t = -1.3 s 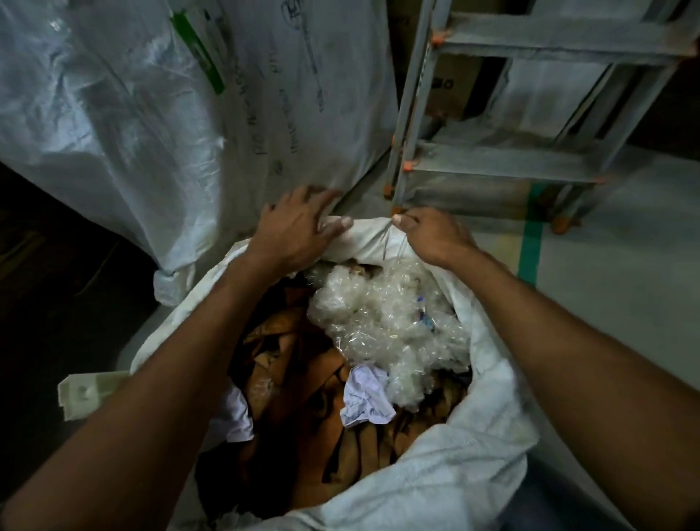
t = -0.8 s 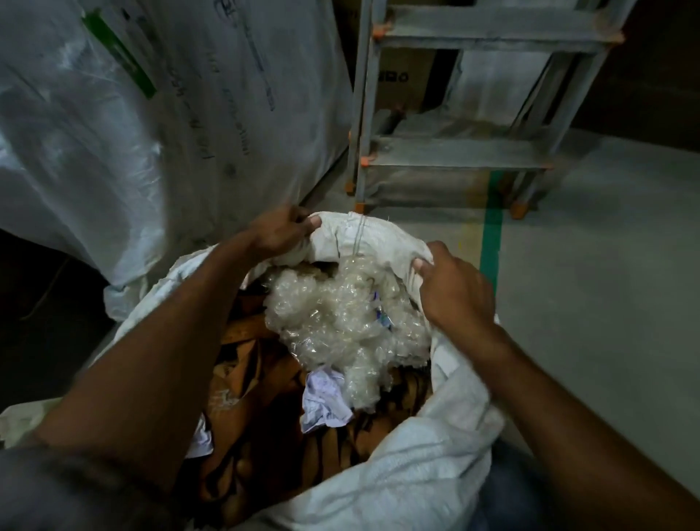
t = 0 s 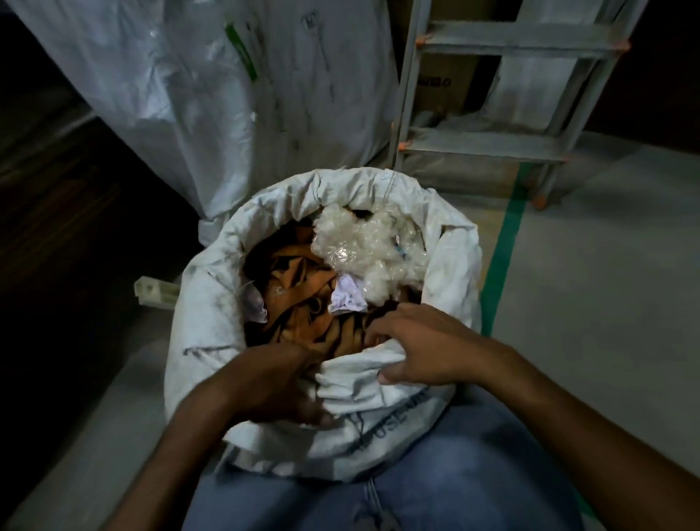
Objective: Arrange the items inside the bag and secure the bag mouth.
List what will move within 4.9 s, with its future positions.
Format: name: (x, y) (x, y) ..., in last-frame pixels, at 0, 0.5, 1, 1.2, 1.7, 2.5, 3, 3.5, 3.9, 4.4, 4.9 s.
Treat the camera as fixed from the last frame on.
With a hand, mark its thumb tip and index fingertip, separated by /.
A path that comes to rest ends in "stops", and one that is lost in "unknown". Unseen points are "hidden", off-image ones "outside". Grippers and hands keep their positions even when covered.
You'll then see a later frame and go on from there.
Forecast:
white woven sack of leather scraps: (326, 320) (323, 332) (324, 338) (324, 336) (324, 334) (316, 322) (328, 310) (324, 316) (315, 330) (329, 380) (325, 354)
left hand: (332, 423)/(331, 371) (304, 380)/(289, 379) (244, 351)/(193, 354) (222, 338)/(214, 346) (187, 353)/(202, 347) (198, 334)/(179, 333) (199, 301)/(183, 300) (191, 294)/(193, 297) (241, 355)/(236, 316) (271, 421)/(290, 374) (308, 450)/(297, 394)
right hand: (377, 378)/(362, 344) (375, 423)/(389, 405) (324, 420)/(299, 398) (347, 400)/(320, 400) (231, 317)/(178, 286) (229, 294)/(200, 277) (199, 282)/(188, 267) (221, 243)/(221, 221) (298, 431)/(272, 359) (360, 407)/(326, 384) (380, 416)/(360, 398)

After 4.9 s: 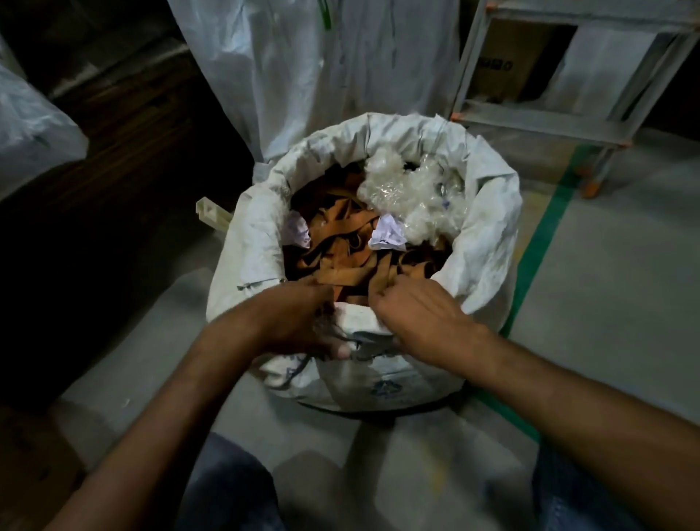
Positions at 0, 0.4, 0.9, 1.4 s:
white woven sack of leather scraps: (366, 265) (364, 262) (371, 258) (375, 198)
left hand: (341, 341)/(336, 297) (330, 316)/(342, 294) (323, 342)/(355, 318) (334, 312)/(333, 268)
right hand: (409, 332)/(393, 312) (390, 327)/(378, 293) (423, 347)/(392, 319) (485, 284)/(451, 254)

